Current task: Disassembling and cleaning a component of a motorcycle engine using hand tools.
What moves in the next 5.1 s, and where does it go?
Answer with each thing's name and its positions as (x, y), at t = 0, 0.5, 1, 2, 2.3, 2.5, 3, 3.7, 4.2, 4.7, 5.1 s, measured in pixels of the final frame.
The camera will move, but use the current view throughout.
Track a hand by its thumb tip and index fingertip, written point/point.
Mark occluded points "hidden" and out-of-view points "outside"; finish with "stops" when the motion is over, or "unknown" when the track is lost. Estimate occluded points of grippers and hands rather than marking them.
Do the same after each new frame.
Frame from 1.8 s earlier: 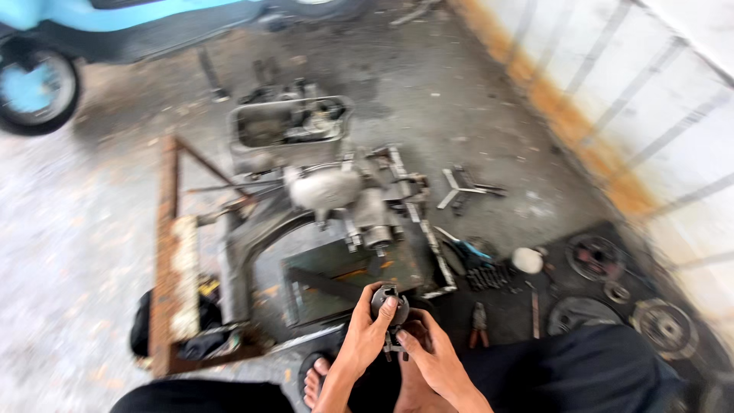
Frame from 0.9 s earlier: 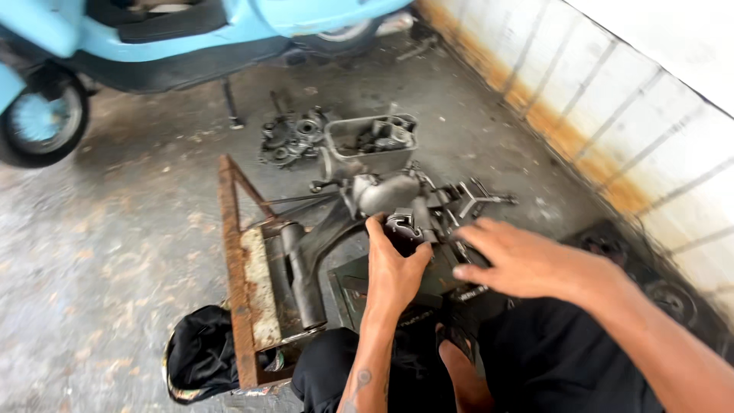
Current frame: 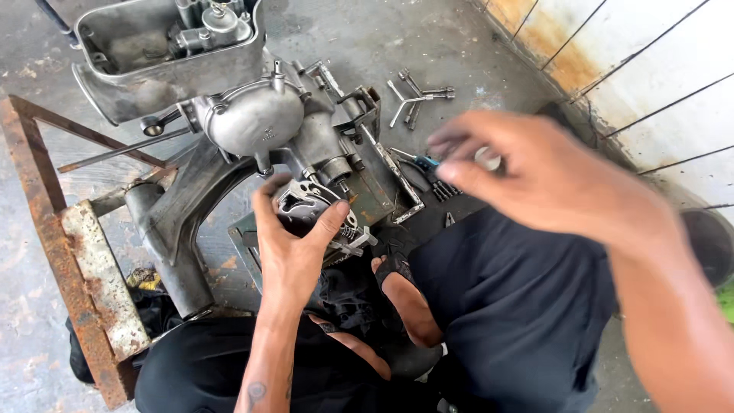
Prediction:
metal gear selector housing: (319, 213) (293, 198) (384, 224) (409, 243) (406, 238) (394, 226) (391, 218) (394, 186) (386, 212) (384, 214) (391, 206)
shiny Y-shaped socket wrench: (405, 101) (405, 101) (405, 101) (405, 101) (405, 101) (405, 101) (405, 101) (405, 101) (405, 101) (415, 129) (439, 172)
left hand: (342, 206)/(293, 177) (294, 165)/(272, 176) (389, 199)/(372, 208) (421, 222)/(397, 225) (418, 216)/(394, 220) (396, 206)/(378, 213) (385, 198)/(376, 206) (386, 171)/(376, 175) (382, 205)/(359, 202) (379, 209)/(358, 200) (383, 195)/(372, 196)
right hand: (447, 175)/(429, 153) (371, 311)/(371, 298) (398, 276)/(393, 265) (431, 248)/(424, 250) (431, 248)/(424, 250) (433, 248)/(424, 248) (433, 235)/(424, 238) (430, 174)/(421, 179) (388, 129)/(396, 118) (411, 136)/(417, 140) (446, 186)/(444, 186)

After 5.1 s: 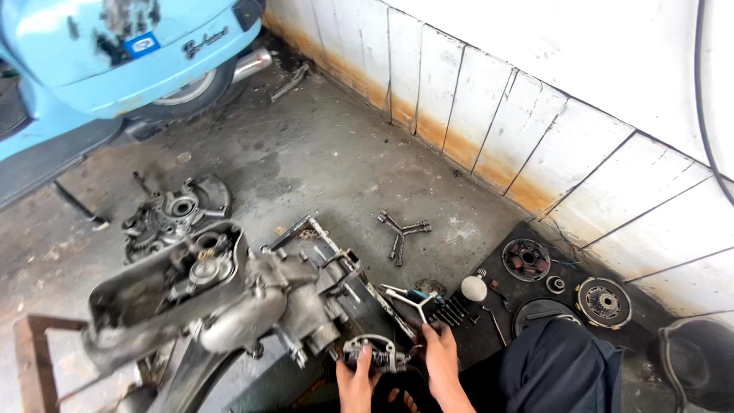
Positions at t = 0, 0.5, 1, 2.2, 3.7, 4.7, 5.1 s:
metal gear selector housing: (374, 354) (376, 380) (331, 398) outside outside outside outside
shiny Y-shaped socket wrench: (419, 306) (480, 389) outside outside outside outside outside
wire brush with dark handle: hidden hidden hidden hidden (297, 403) outside outside
left hand: (364, 347)/(356, 344) (355, 361)/(360, 357) (311, 380)/(312, 380) (336, 401)/(321, 396) outside outside outside
right hand: (426, 325)/(425, 324) (479, 401)/(477, 391) outside outside/(428, 408) outside/(338, 396) outside outside

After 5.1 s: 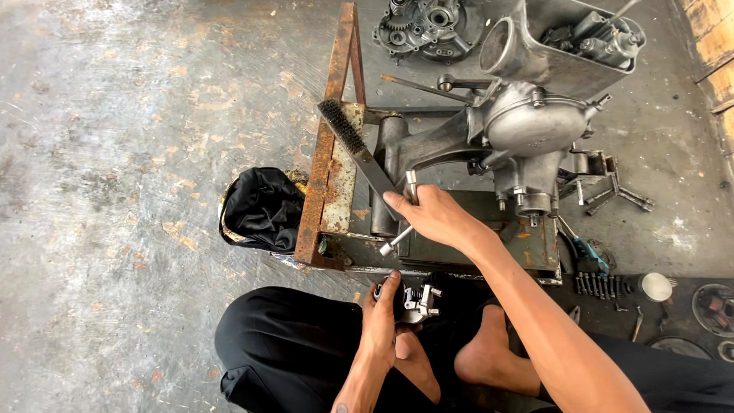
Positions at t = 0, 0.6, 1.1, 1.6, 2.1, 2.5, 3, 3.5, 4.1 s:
metal gear selector housing: (409, 302) (432, 284) (464, 293) (451, 281) (438, 275) (433, 276) (440, 280) (442, 278) (474, 305)
shiny Y-shaped socket wrench: (417, 220) (541, 287) (573, 321) (558, 307) (544, 292) (554, 289) (527, 294) (526, 296) (538, 288)
left hand: (395, 272)/(391, 279) (435, 285)/(413, 267) (466, 305)/(441, 266) (451, 282)/(431, 254) (437, 269)/(421, 255) (426, 266)/(411, 260) (439, 264)/(421, 260) (443, 267)/(424, 260) (478, 286)/(469, 272)
right hand: (385, 196)/(418, 215) (525, 252)/(523, 273) (564, 309)/(551, 298) (550, 297)/(533, 280) (535, 284)/(524, 287) (535, 281)/(547, 289) (522, 278)/(517, 288) (518, 280)/(511, 288) (538, 288)/(531, 274)

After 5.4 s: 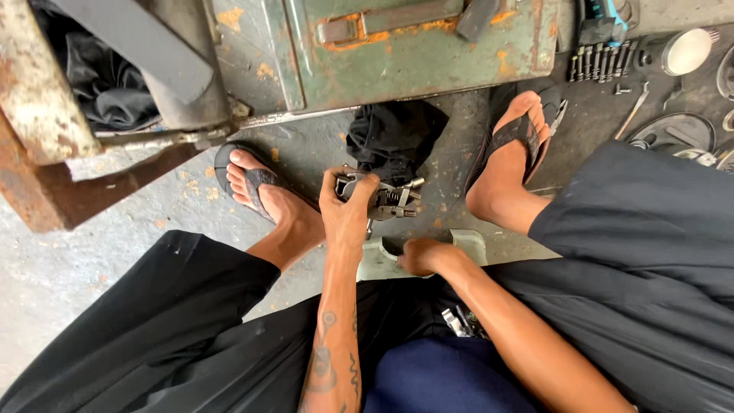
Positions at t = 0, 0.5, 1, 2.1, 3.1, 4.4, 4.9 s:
metal gear selector housing: (380, 195) (380, 207) (392, 221) (364, 152) (378, 122) (392, 118) (388, 116)
shiny Y-shaped socket wrench: (388, 195) (396, 207) (423, 216) (534, 163) (545, 152) (532, 175) (528, 158)
pale green plastic stool: (422, 255) (425, 258) (423, 283) stops
left hand: (373, 175)/(357, 176) (378, 187)/(367, 189) (391, 212)/(347, 165) (361, 127)/(331, 111) (376, 92)/(350, 75) (409, 114)/(368, 74) (400, 116)/(354, 75)
right hand: (400, 260)/(412, 260) (384, 265)/(399, 260) (436, 235)/(436, 181) (507, 151)/(516, 177) (525, 136)/(535, 160) (504, 145)/(495, 163) (497, 131)/(483, 158)

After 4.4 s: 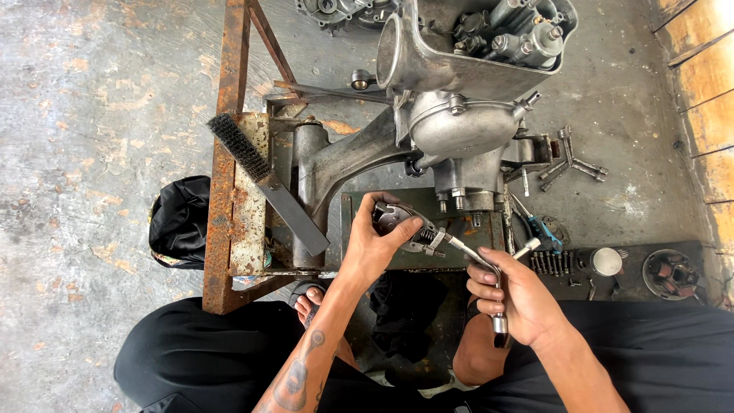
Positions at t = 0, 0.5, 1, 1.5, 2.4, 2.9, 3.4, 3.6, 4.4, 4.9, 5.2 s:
metal gear selector housing: (411, 227) (409, 222) (385, 217) (380, 215) (391, 223) (390, 224) (395, 226) stops
shiny Y-shaped socket wrench: (499, 270) (495, 260) (480, 238) (488, 242) (444, 234) stops
left hand: (420, 223)/(398, 205) (415, 220)/(391, 203) (390, 192)/(374, 208) (377, 188)/(367, 205) (398, 197)/(382, 208) (402, 198)/(383, 208) stops
right hand: (478, 249)/(475, 261) (473, 241)/(467, 259) (459, 235)/(450, 219) (474, 246)/(455, 242) (451, 245)/(441, 240) (438, 232)/(427, 234) (440, 231)/(433, 239) (437, 233)/(435, 234) (435, 238)/(432, 239) (435, 243)/(438, 233) (438, 235)/(434, 243)

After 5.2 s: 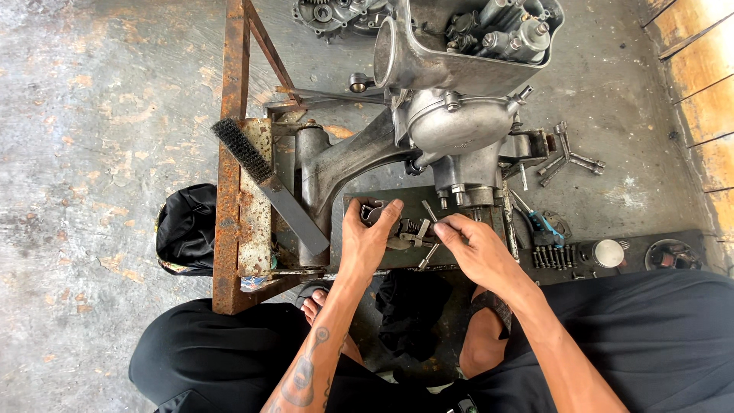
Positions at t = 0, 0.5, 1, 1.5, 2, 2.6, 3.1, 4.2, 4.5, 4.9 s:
right hand: (438, 230)/(435, 239) (433, 232)/(434, 228) (434, 229)/(437, 221) (441, 222)/(434, 229) (440, 230)/(433, 233) (441, 223)/(433, 238) (442, 224)/(434, 234) (430, 230)/(428, 225) stops

